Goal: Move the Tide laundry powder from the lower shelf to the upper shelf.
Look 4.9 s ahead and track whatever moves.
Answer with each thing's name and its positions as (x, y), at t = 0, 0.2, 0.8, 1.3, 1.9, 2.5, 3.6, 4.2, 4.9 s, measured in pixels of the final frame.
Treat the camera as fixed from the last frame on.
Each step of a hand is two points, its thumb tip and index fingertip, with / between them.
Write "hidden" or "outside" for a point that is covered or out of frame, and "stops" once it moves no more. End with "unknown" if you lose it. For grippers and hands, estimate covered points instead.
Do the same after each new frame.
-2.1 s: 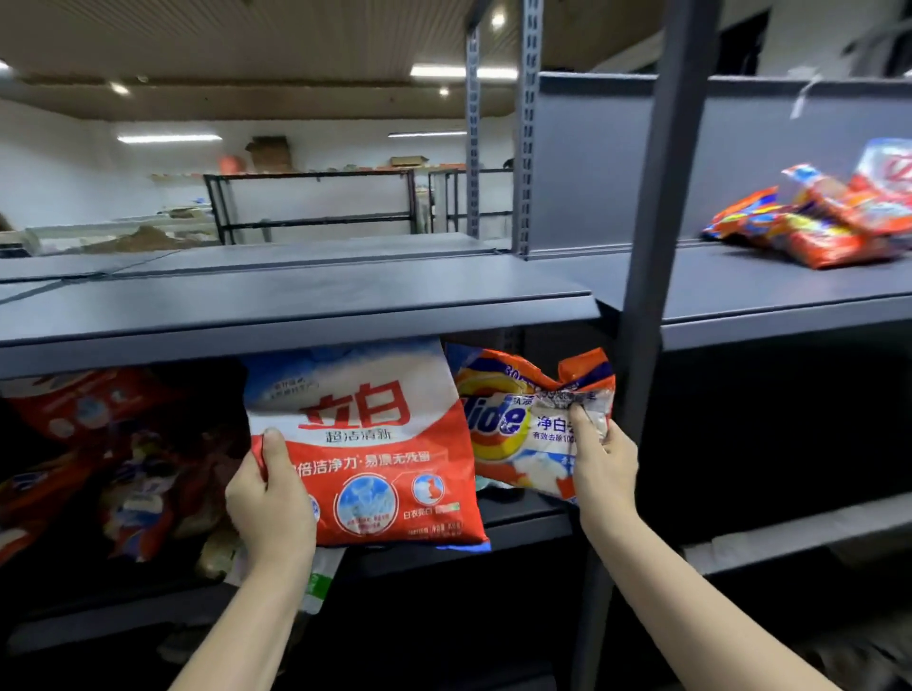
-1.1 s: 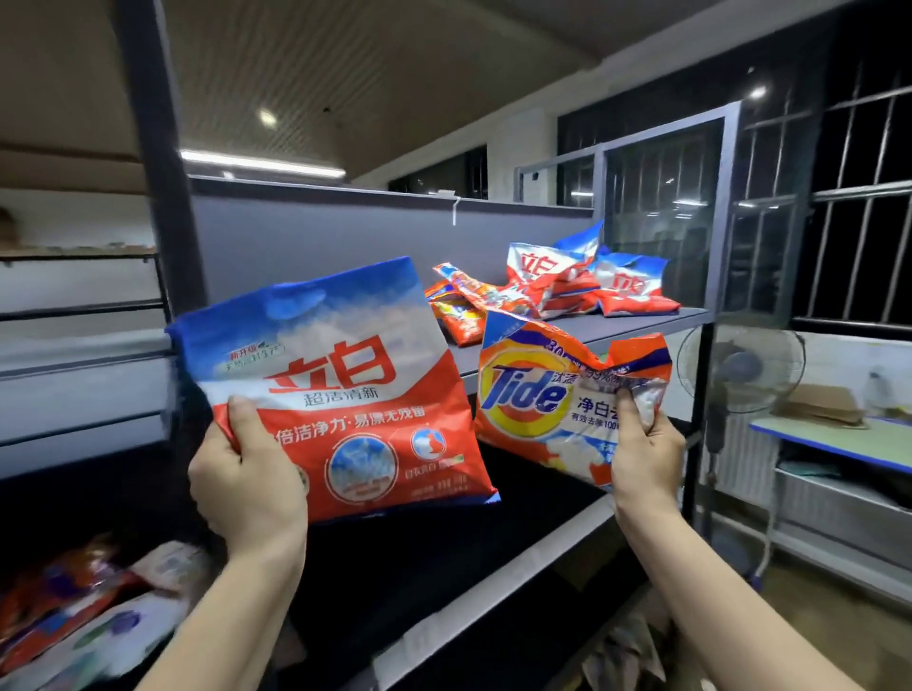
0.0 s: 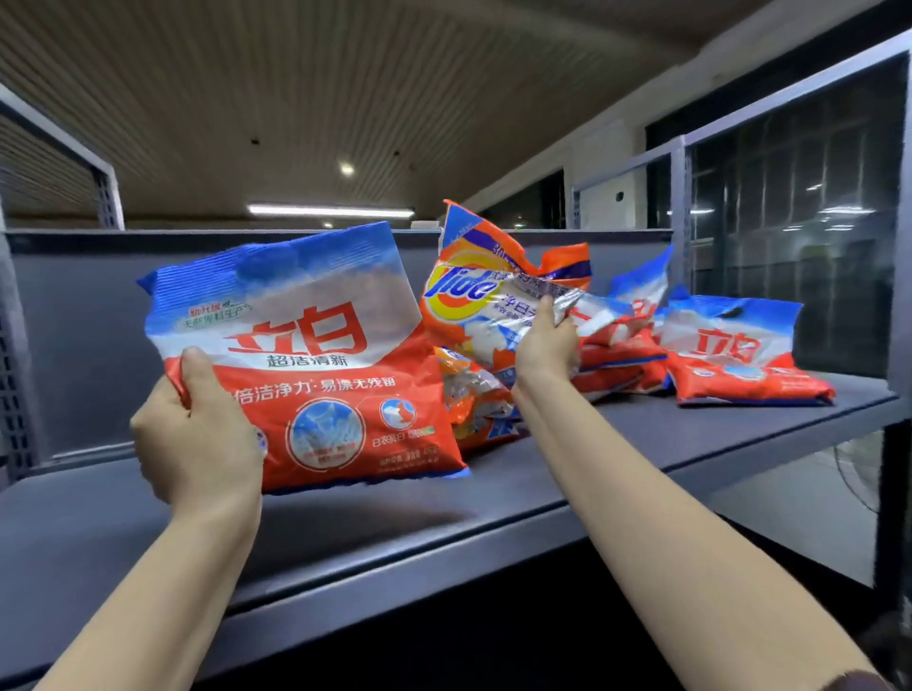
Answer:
red, white and blue Liby detergent bag: (306, 359) (305, 335) (536, 315) (564, 367) (582, 344) (582, 344) hidden hidden hidden
orange Tide powder bag: (499, 292) (474, 323) (451, 338) stops
left hand: (184, 347)/(234, 370) (237, 320)/(274, 336) (534, 288)/(526, 302) (616, 359)/(586, 360) (558, 379)/(537, 379) outside unknown
right hand: (544, 302)/(532, 315) (459, 337)/(485, 342) (703, 349)/(683, 343) (661, 389)/(656, 363) (629, 399)/(620, 386) (327, 672)/(330, 624) outside outside outside

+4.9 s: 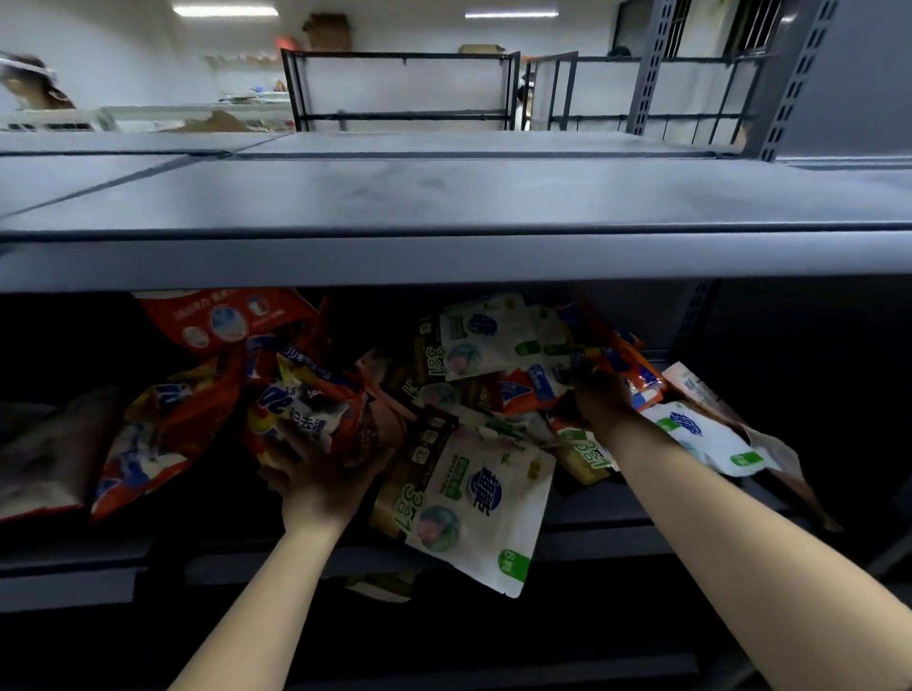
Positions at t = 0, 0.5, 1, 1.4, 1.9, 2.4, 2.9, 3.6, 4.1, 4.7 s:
orange Tide powder bag: (591, 363) (609, 345) (653, 355) (640, 357) (649, 370) (656, 381) (651, 389) (860, 546) outside hidden
orange Tide powder bag: (306, 406) (306, 406) (306, 406) (306, 406) (306, 406) (302, 397) (274, 404) (431, 491) outside outside
white and green detergent pouch: (473, 499) (473, 499) (483, 505) (487, 453) (482, 456) (486, 466) (486, 466) (486, 466) (486, 466) hidden
left hand: (383, 448)/(284, 423) (424, 445)/(306, 424) (454, 515)/(366, 411) (471, 448)/(386, 421) (465, 480)/(382, 414) (354, 432)/(279, 422) (240, 463)/(229, 433) (359, 548)/(380, 495) outside unknown
right hand: (560, 371)/(569, 383) (641, 307)/(634, 314) (696, 327)/(693, 328) (686, 324)/(678, 324) (723, 335)/(714, 329) (721, 360)/(705, 357) (686, 373)/(682, 411) outside unknown

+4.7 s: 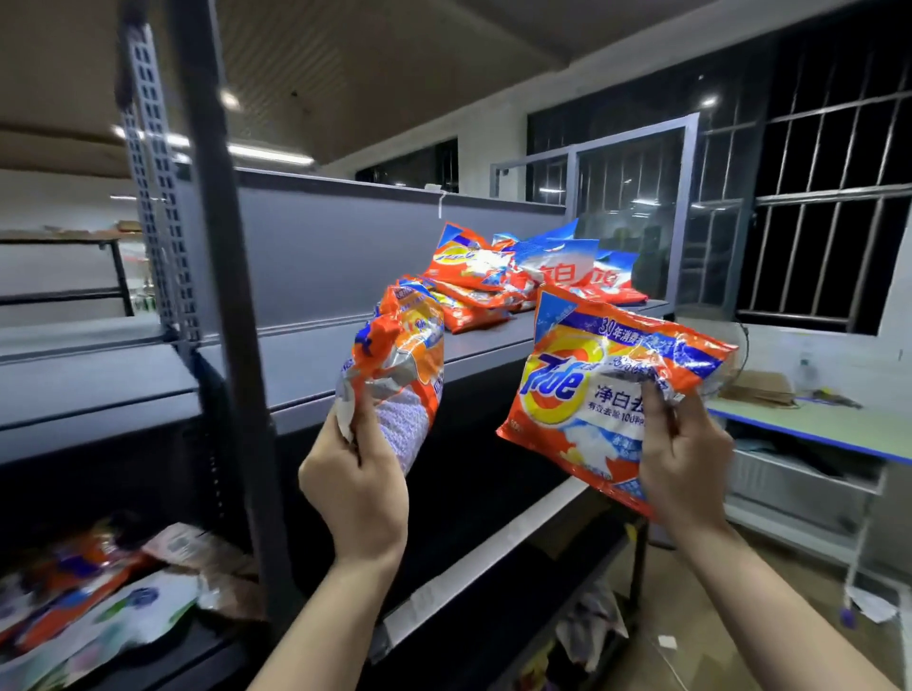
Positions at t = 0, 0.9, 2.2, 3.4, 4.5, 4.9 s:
orange Tide powder bag: (606, 396) (607, 264) (528, 287) (529, 295) stops
orange Tide powder bag: (396, 370) (487, 271) (456, 259) (449, 267) stops
left hand: (355, 385)/(378, 399) (481, 272)/(470, 289) (467, 258)/(459, 255) (507, 284)/(498, 286) (318, 550)/(297, 556) outside
right hand: (655, 385)/(645, 387) (625, 251)/(623, 259) (536, 303)/(518, 292) (552, 309)/(546, 302) (430, 513)/(406, 499) (285, 619)/(266, 598)

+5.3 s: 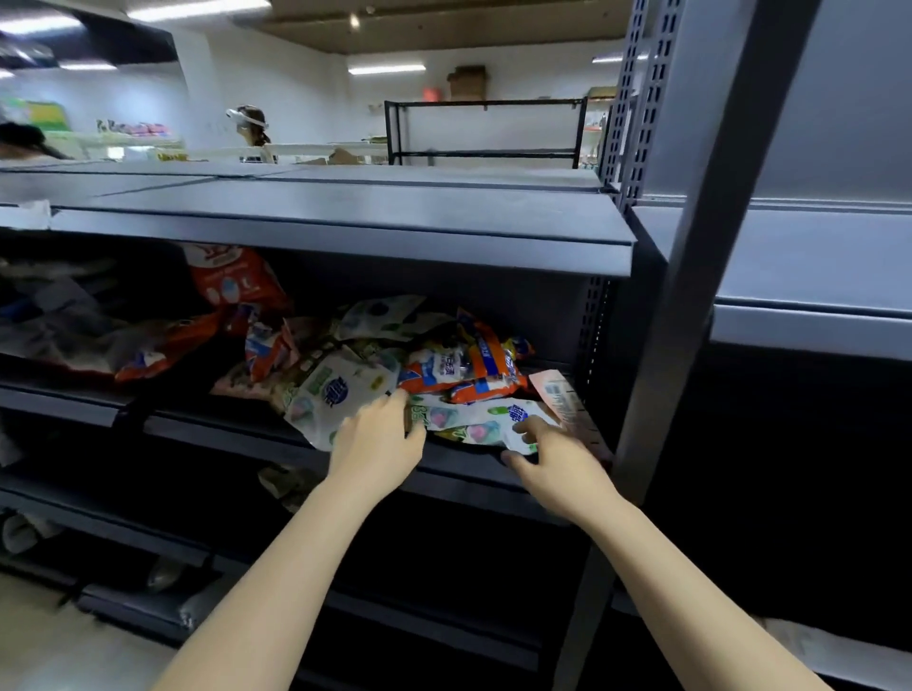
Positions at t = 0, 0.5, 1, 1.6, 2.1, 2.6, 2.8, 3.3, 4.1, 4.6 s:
orange Tide powder bag: (439, 368) (439, 368) (457, 357) (466, 329) (452, 328) (424, 380) (448, 370) outside outside outside
orange Tide powder bag: (492, 368) (492, 368) (492, 367) (506, 343) (520, 341) (562, 426) (680, 472) outside hidden hidden
left hand: (421, 411)/(408, 400) (448, 382)/(442, 356) (449, 387)/(443, 344) (454, 344)/(448, 344) (432, 355)/(435, 352) (406, 444)/(412, 413) (433, 469)/(444, 415) outside outside outside
right hand: (503, 446)/(512, 423) (494, 385)/(509, 388) (502, 378)/(510, 389) (522, 329)/(527, 319) (538, 348)/(536, 321) (592, 446)/(624, 435) (787, 515)/(810, 509) unknown

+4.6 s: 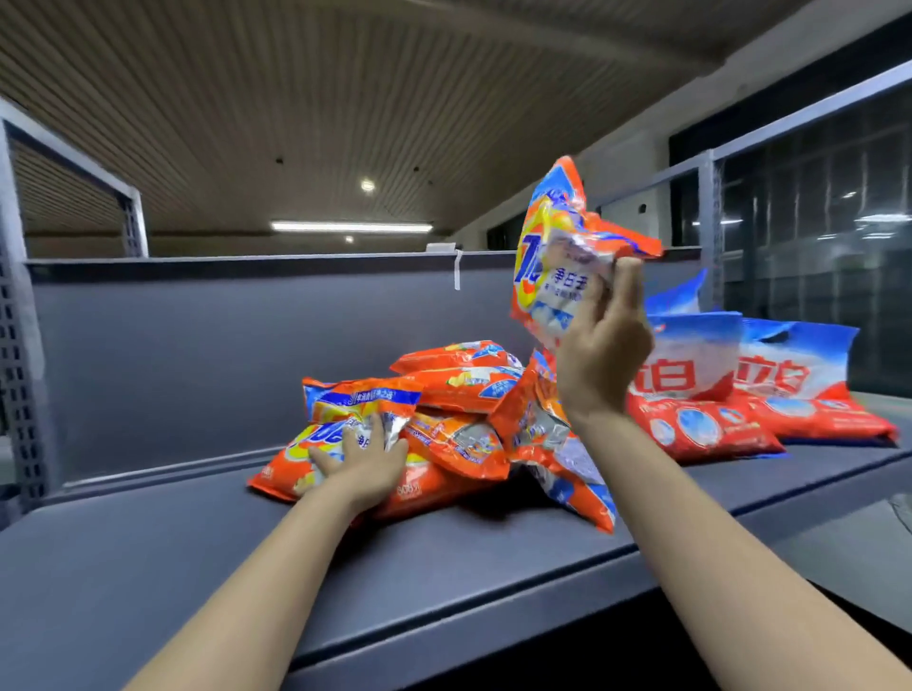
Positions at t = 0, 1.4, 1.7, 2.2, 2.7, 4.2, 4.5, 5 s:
orange Tide powder bag: (570, 264) (498, 345) stops
left hand: (400, 439)/(374, 413) (302, 570)/(277, 544) outside unknown
right hand: (594, 271)/(596, 266) (483, 584)/(467, 531) outside unknown

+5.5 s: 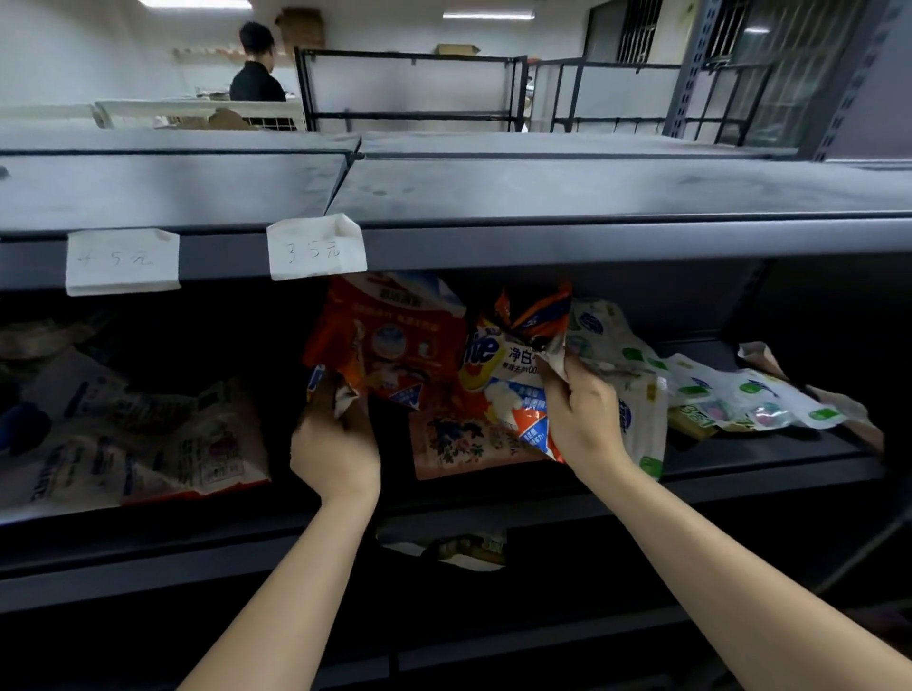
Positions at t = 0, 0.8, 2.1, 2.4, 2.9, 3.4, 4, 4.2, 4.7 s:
orange Tide powder bag: (335, 349) (698, 369) outside outside outside outside outside outside outside
orange Tide powder bag: (513, 370) outside outside outside outside outside outside outside outside
left hand: (331, 399)/(336, 389) (690, 434)/(682, 405) outside outside outside outside outside outside outside
right hand: (546, 367)/(536, 369) outside outside outside outside outside outside outside outside

